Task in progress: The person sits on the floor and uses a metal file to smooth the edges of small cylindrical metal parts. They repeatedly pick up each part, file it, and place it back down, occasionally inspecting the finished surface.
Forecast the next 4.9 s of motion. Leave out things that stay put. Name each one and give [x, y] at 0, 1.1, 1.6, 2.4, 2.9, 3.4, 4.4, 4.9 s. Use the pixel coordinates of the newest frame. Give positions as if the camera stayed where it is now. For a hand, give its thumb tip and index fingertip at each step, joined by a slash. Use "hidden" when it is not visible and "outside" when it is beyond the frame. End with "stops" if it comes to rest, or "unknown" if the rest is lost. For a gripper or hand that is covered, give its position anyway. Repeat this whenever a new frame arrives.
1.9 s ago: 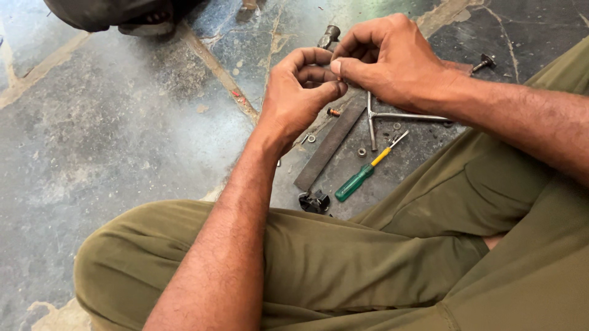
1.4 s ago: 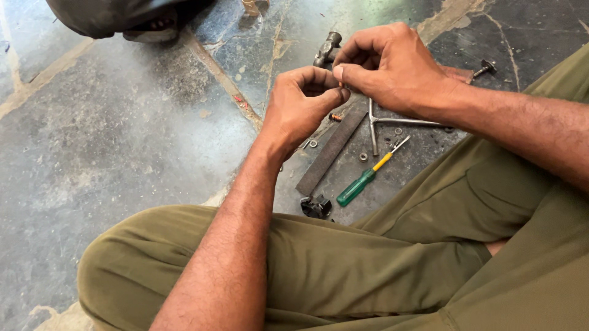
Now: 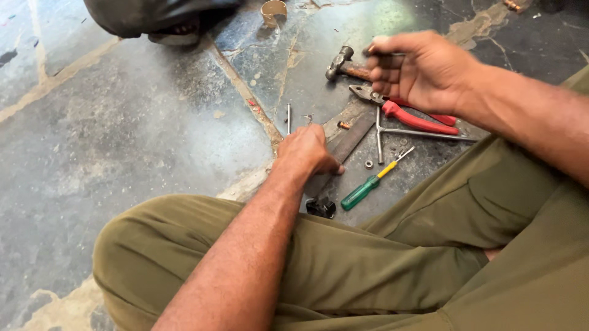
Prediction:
left hand: [341, 173]/[317, 146] [329, 156]/[323, 143] [329, 153]/[322, 141] [330, 157]/[323, 143] [330, 154]/[323, 144] [338, 167]/[320, 147] stops
right hand: [375, 40]/[367, 51] [348, 132]/[357, 125] [352, 133]/[366, 129] [359, 135]/[365, 129] [349, 148]/[358, 141] [348, 131]/[358, 127] [345, 128]/[357, 121] [351, 131]/[363, 123]

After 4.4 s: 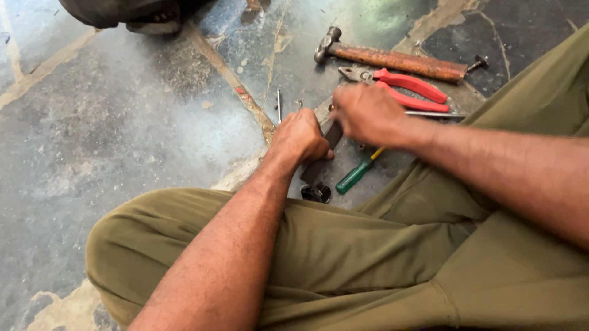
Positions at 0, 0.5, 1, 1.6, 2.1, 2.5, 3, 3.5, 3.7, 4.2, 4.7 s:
left hand: [329, 155]/[311, 137] [330, 157]/[314, 143] [330, 155]/[313, 142] [329, 157]/[313, 143] [331, 157]/[312, 140] [330, 156]/[312, 140] [330, 159]/[313, 148] stops
right hand: [332, 117]/[344, 108] [338, 119]/[350, 110] [338, 133]/[338, 121] [341, 104]/[352, 96] [336, 109]/[350, 105] [338, 112]/[352, 105] [338, 116]/[353, 108] [336, 124]/[345, 116] [334, 120]/[345, 113] [335, 118]/[347, 108] [337, 123]/[345, 114]

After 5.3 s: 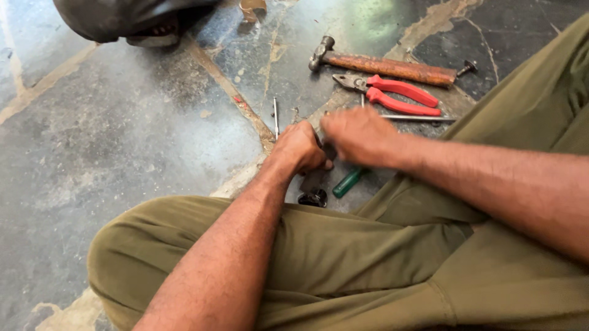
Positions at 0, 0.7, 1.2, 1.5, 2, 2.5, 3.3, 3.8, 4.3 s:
left hand: [329, 163]/[314, 148] [329, 165]/[314, 154] [327, 165]/[312, 160] [328, 165]/[312, 160] [328, 161]/[312, 135] stops
right hand: [333, 139]/[338, 129] [337, 127]/[344, 119] [332, 136]/[339, 129] [336, 118]/[349, 113] [334, 138]/[339, 129] [338, 137]/[345, 129] [345, 115]/[355, 110] [343, 120]/[351, 115] [343, 115]/[353, 111]

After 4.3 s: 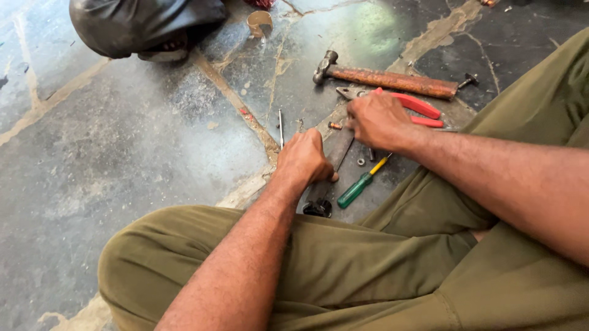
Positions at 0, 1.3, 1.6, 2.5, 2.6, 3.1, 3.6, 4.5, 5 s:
flat metal file: [335, 158] [336, 158] [326, 172] [337, 157] [337, 158] [337, 161] [332, 167] [326, 179] [323, 184]
right hand: [347, 126]/[356, 121] [346, 135]/[352, 130] [343, 161]/[341, 158] [347, 132]/[352, 126] [344, 140]/[347, 133] [345, 140]/[349, 134] [343, 154]/[345, 148] [347, 159]/[342, 155] [345, 161]/[341, 155]

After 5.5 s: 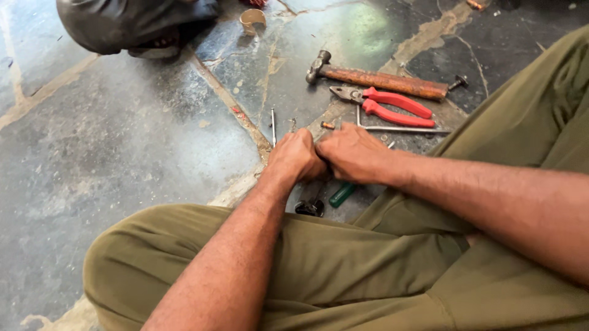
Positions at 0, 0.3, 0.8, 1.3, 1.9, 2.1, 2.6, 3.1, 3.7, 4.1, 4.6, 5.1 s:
flat metal file: [316, 183] [326, 158] [322, 159] [326, 164] [319, 167] [323, 157] [325, 162] [325, 163] [320, 162] [321, 162] [323, 166] [326, 162]
left hand: [322, 162]/[308, 149] [323, 173]/[306, 155] [320, 171]/[305, 164] [321, 185]/[304, 177] [321, 161]/[302, 147] [320, 169]/[302, 155] [324, 175]/[307, 167] [326, 177]/[308, 172] [322, 179]/[307, 172] [325, 179]/[309, 171] stops
right hand: [335, 161]/[334, 152] [340, 143]/[343, 135] [339, 152]/[334, 147] [354, 131]/[359, 125] [331, 150]/[333, 145] [334, 137]/[342, 131] [333, 139]/[339, 134] [339, 141]/[341, 135] [333, 139]/[338, 133] [334, 139]/[337, 133] [334, 141]/[340, 138] [337, 134]/[345, 127]

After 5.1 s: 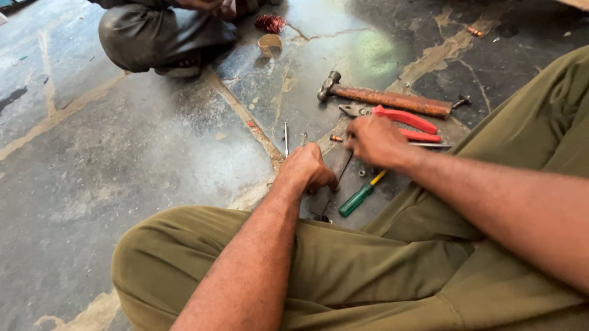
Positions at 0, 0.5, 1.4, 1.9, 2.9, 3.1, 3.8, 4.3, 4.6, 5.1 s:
small cylindrical metal part: hidden hidden [354, 87] [333, 80] [317, 69] [315, 72] [323, 79] [327, 81] stops
green and yellow screwdriver: [367, 189] [367, 189] [367, 189] [367, 189] [358, 147] [373, 85] [402, 50] [401, 74] [420, 56] [408, 58]
left hand: [335, 187]/[317, 184] [335, 189]/[317, 185] [354, 105]/[345, 79] [329, 77]/[325, 67] [324, 76]/[315, 59] [321, 77]/[314, 65] [328, 82]/[320, 68] [330, 83]/[323, 73] stops
right hand: [345, 147]/[352, 141] [344, 151]/[352, 148] [359, 77]/[353, 93] [366, 66]/[357, 92] [373, 151]/[371, 143] [373, 100]/[384, 83] [366, 46]/[351, 77] [355, 73]/[349, 72] [395, 37]/[379, 56] [362, 62]/[349, 61]

